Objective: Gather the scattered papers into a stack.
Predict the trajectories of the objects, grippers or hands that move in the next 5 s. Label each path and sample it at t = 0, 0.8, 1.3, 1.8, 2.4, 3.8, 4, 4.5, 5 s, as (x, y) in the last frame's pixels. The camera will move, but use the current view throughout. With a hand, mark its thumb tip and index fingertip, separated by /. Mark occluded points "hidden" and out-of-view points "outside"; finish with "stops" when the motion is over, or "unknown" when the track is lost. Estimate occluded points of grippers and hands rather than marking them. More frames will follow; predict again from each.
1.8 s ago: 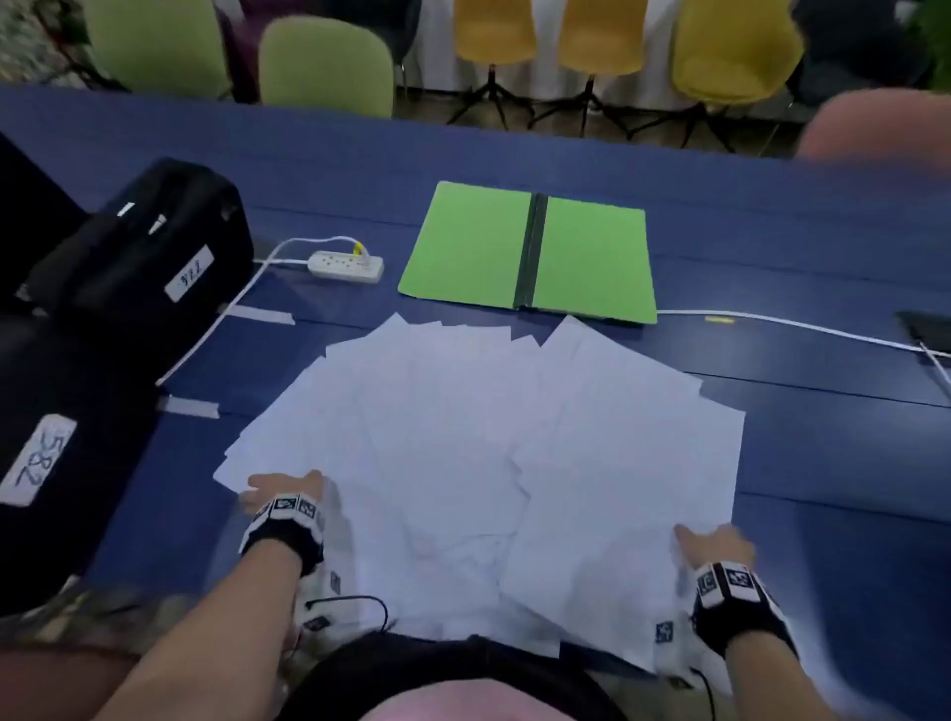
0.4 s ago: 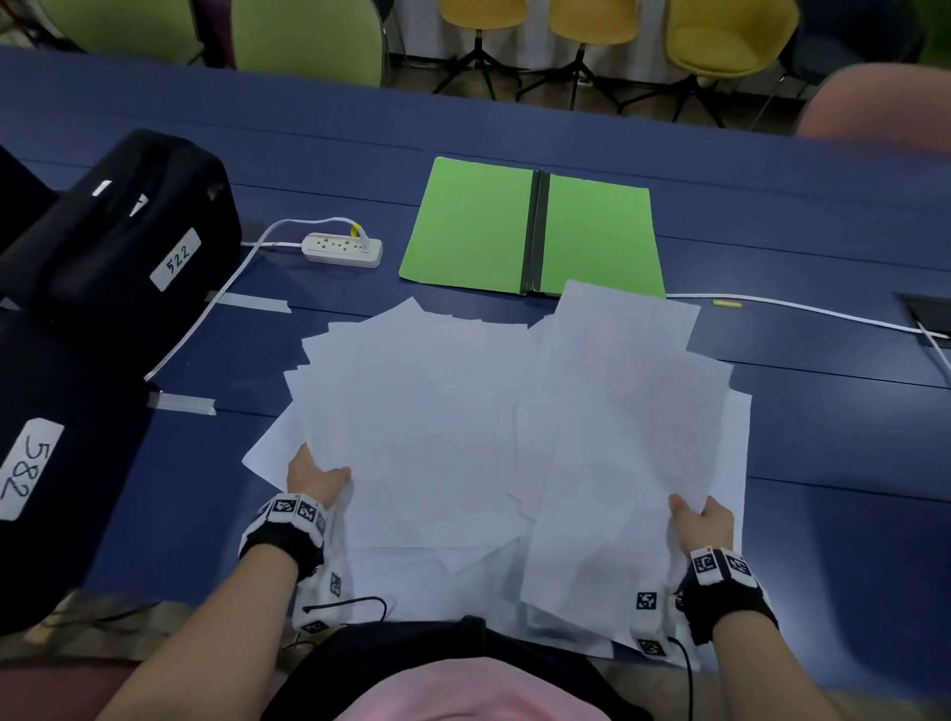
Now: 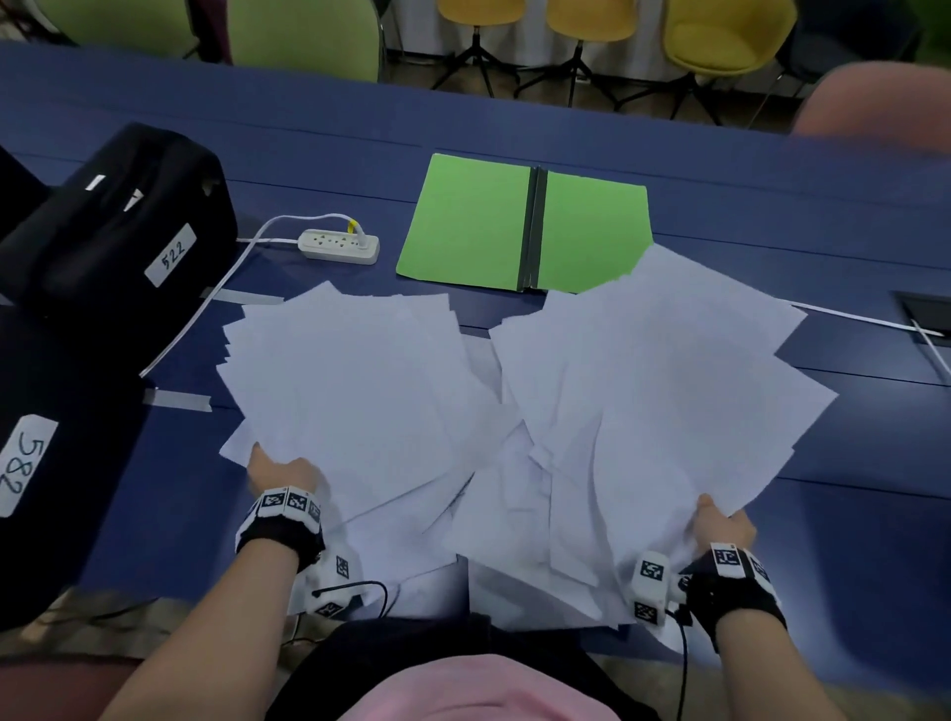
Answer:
white paper sheets: (513, 439) (498, 455) (493, 450) (491, 452) (492, 452) (501, 443) (481, 429) (491, 445) (501, 458)
left hand: (288, 467)/(273, 447) (378, 432)/(346, 449) (402, 448)/(342, 449) (408, 454)/(350, 450) (416, 456)/(345, 451) (416, 465)/(375, 458) (375, 460)/(344, 451) (398, 464)/(377, 447) (414, 453)/(415, 443)
right hand: (706, 498)/(714, 503) (603, 476)/(631, 459) (563, 466)/(565, 471) (664, 499)/(662, 494) (616, 478)/(643, 486) (695, 474)/(682, 454) (726, 455)/(733, 454) (607, 465)/(630, 459) (566, 464)/(586, 459)

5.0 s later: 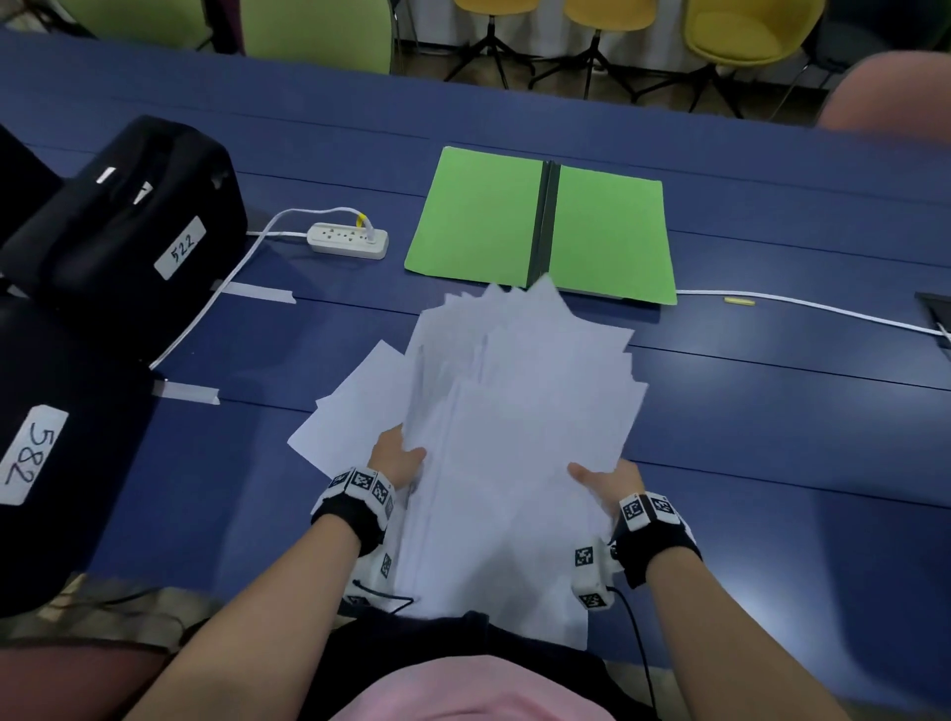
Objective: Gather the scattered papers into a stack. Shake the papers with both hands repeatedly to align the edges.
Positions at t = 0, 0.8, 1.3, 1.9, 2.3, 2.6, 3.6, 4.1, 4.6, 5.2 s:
white paper sheets: (505, 458) (506, 455) (502, 449) (497, 456) (493, 445) (483, 460) (483, 427) (483, 364) (486, 298) (508, 319)
left hand: (418, 451)/(419, 440) (362, 456)/(368, 458) (370, 432)/(371, 437) (411, 421)/(402, 425) (404, 441)/(377, 427) (404, 434)/(400, 431) (403, 420)/(398, 435) (413, 394)/(400, 378) (426, 335)/(393, 336) (435, 325)/(410, 324)
right hand: (572, 466)/(592, 461) (619, 479)/(640, 472) (593, 469)/(614, 461) (555, 469)/(575, 453) (548, 486)/(555, 463) (530, 473)/(557, 438) (539, 496)/(554, 470) (545, 411)/(568, 405) (550, 375)/(577, 364) (581, 361)/(608, 360)

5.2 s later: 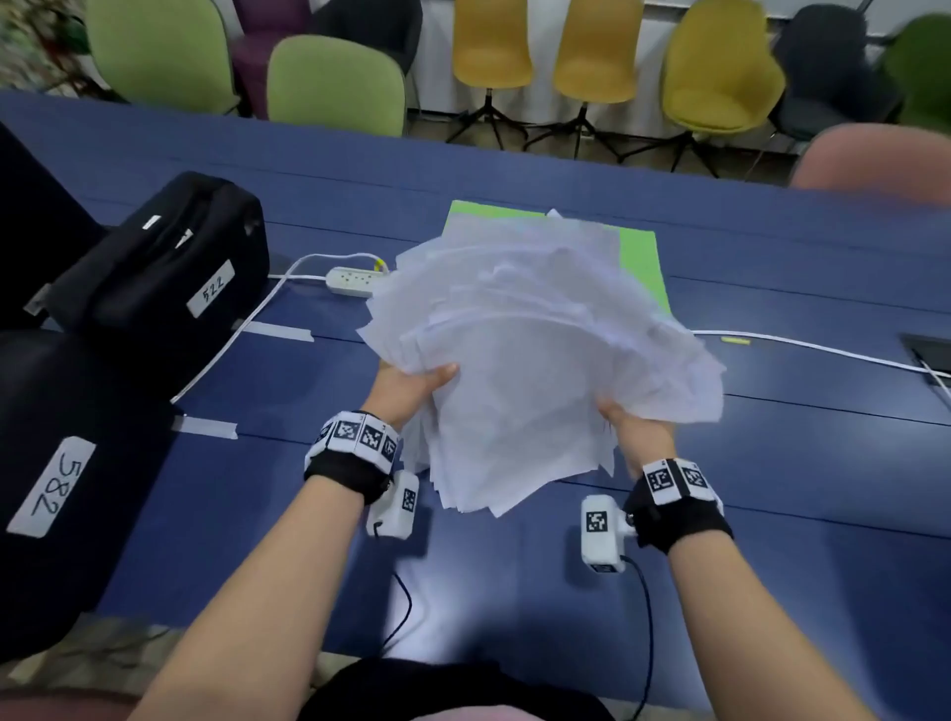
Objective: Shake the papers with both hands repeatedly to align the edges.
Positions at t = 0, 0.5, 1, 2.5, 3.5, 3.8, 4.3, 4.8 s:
white paper sheets: (528, 354) (543, 350) (537, 351) (527, 353) (526, 356) (498, 390) (476, 374) (491, 379)
left hand: (461, 358)/(434, 359) (475, 387)/(454, 353) (458, 374)/(433, 355) (474, 374)/(459, 329) (529, 321)/(461, 206) (472, 345)/(430, 332) (404, 303)/(395, 300) (386, 343)/(385, 329)
right hand: (598, 393)/(622, 393) (599, 398)/(624, 385) (589, 402)/(613, 384) (584, 388)/(599, 362) (567, 346)/(583, 348) (535, 335)/(547, 349) (600, 408)/(616, 413) (576, 427)/(583, 439)

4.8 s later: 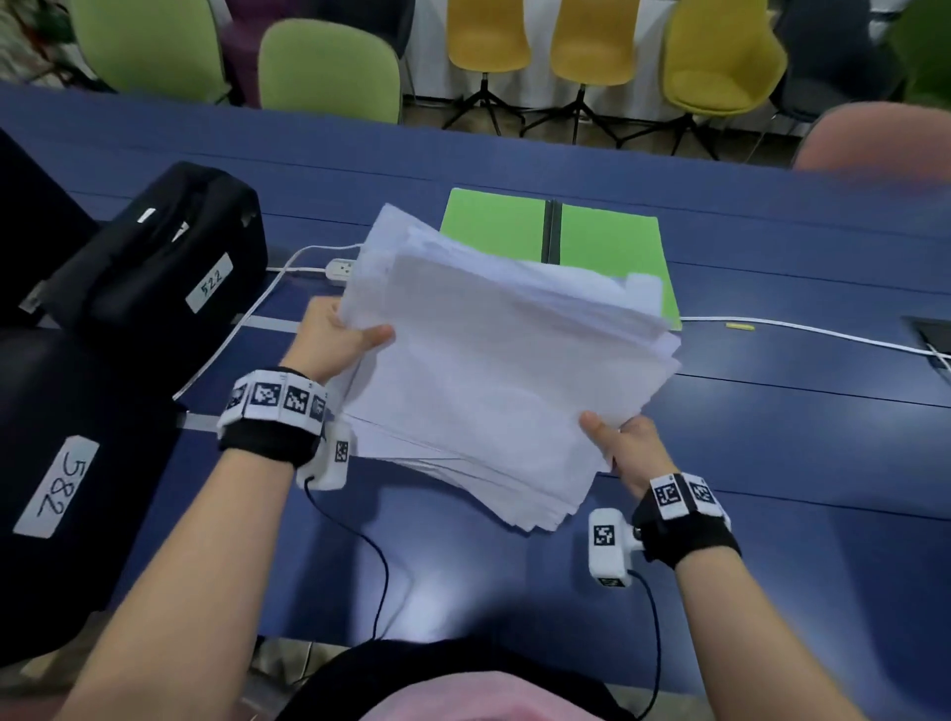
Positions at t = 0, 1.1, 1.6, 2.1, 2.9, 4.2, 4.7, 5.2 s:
white paper sheets: (498, 369) (538, 389) (520, 369) (509, 401) stops
left hand: (391, 334)/(390, 320) (441, 403)/(434, 380) (423, 384)/(413, 360) (406, 402)/(400, 383) (396, 371)/(385, 376) (403, 343)/(396, 368) (412, 328)/(394, 361) (411, 333)/(401, 358)
right hand: (584, 416)/(592, 428) (619, 443)/(626, 398) (601, 407)/(613, 385) (585, 429)/(603, 410) (626, 369)/(620, 383) (631, 365)/(627, 387) (606, 370)/(608, 369) (627, 361)/(625, 367)

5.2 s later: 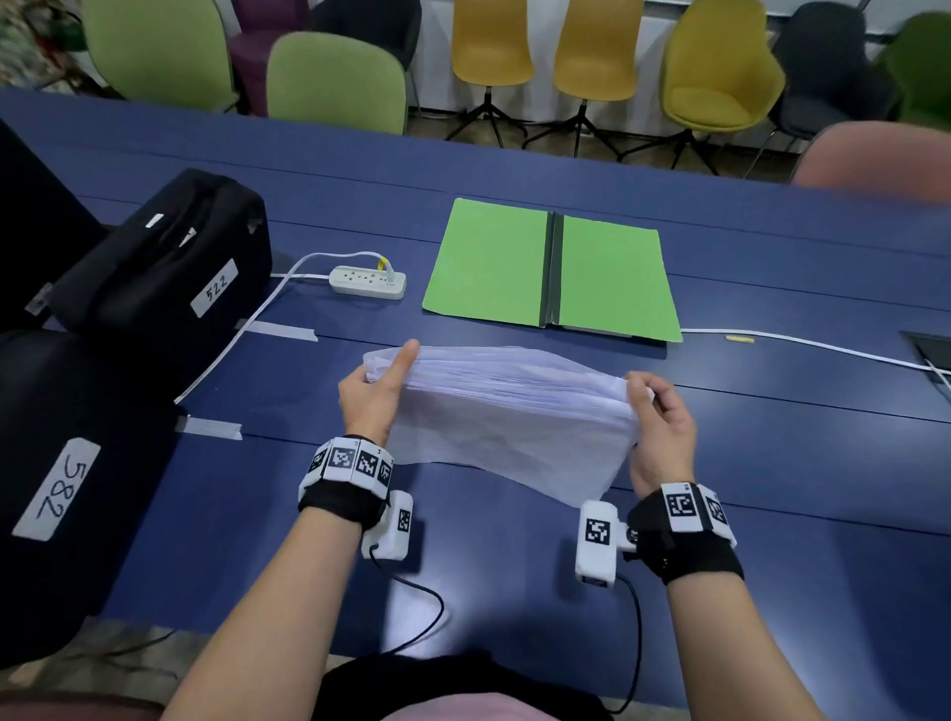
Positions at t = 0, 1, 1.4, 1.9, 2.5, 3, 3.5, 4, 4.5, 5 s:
white paper sheets: (508, 413) (508, 414) (508, 427) (521, 381) (529, 418) (525, 409) (527, 390) (506, 424) (519, 398) (521, 375)
left hand: (415, 341)/(404, 366) (436, 368)/(419, 360) (429, 436)/(426, 377) (432, 350)/(407, 335) (437, 340)/(433, 342) (459, 347)/(440, 354) (425, 364)/(419, 338) (501, 392)/(488, 366) (448, 344)/(454, 337) (487, 373)/(466, 329)
right hand: (628, 372)/(627, 378) (581, 431)/(617, 369) (584, 446)/(595, 443) (603, 396)/(606, 393) (645, 402)/(652, 403) (603, 413)/(647, 375) (605, 405)/(616, 383) (556, 387)/(572, 410) (617, 387)/(614, 371) (558, 387)/(568, 354)

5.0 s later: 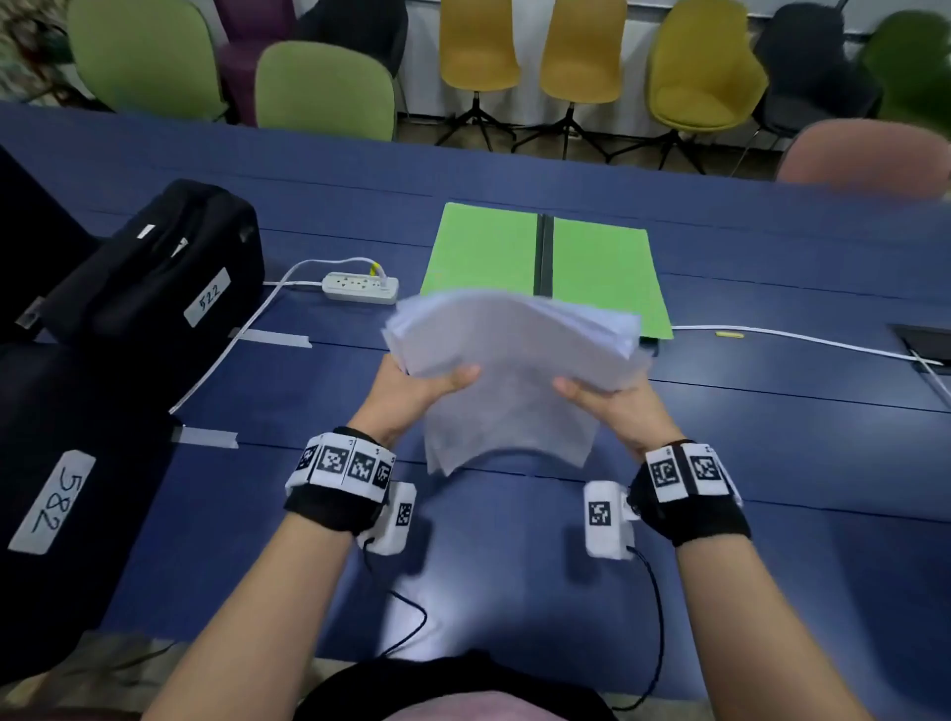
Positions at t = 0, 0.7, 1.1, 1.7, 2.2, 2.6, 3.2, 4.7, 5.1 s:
white paper sheets: (514, 375) (526, 391) (529, 390) (527, 397) (529, 393) (534, 363) (521, 393) (507, 400) (507, 404)
left hand: (481, 373)/(459, 331) (455, 309)/(437, 357) (468, 313)/(468, 331) (489, 321)/(468, 350) (480, 317)/(468, 342) (475, 261)/(464, 294) (477, 291)/(477, 301) (424, 346)/(416, 360) (425, 341)/(416, 363)
right hand: (550, 386)/(559, 353) (612, 330)/(606, 351) (614, 338)/(613, 323) (624, 335)/(611, 333) (588, 350)/(608, 319) (590, 336)/(596, 338) (575, 361)/(582, 362) (598, 383)/(595, 396) (594, 382)/(593, 383)

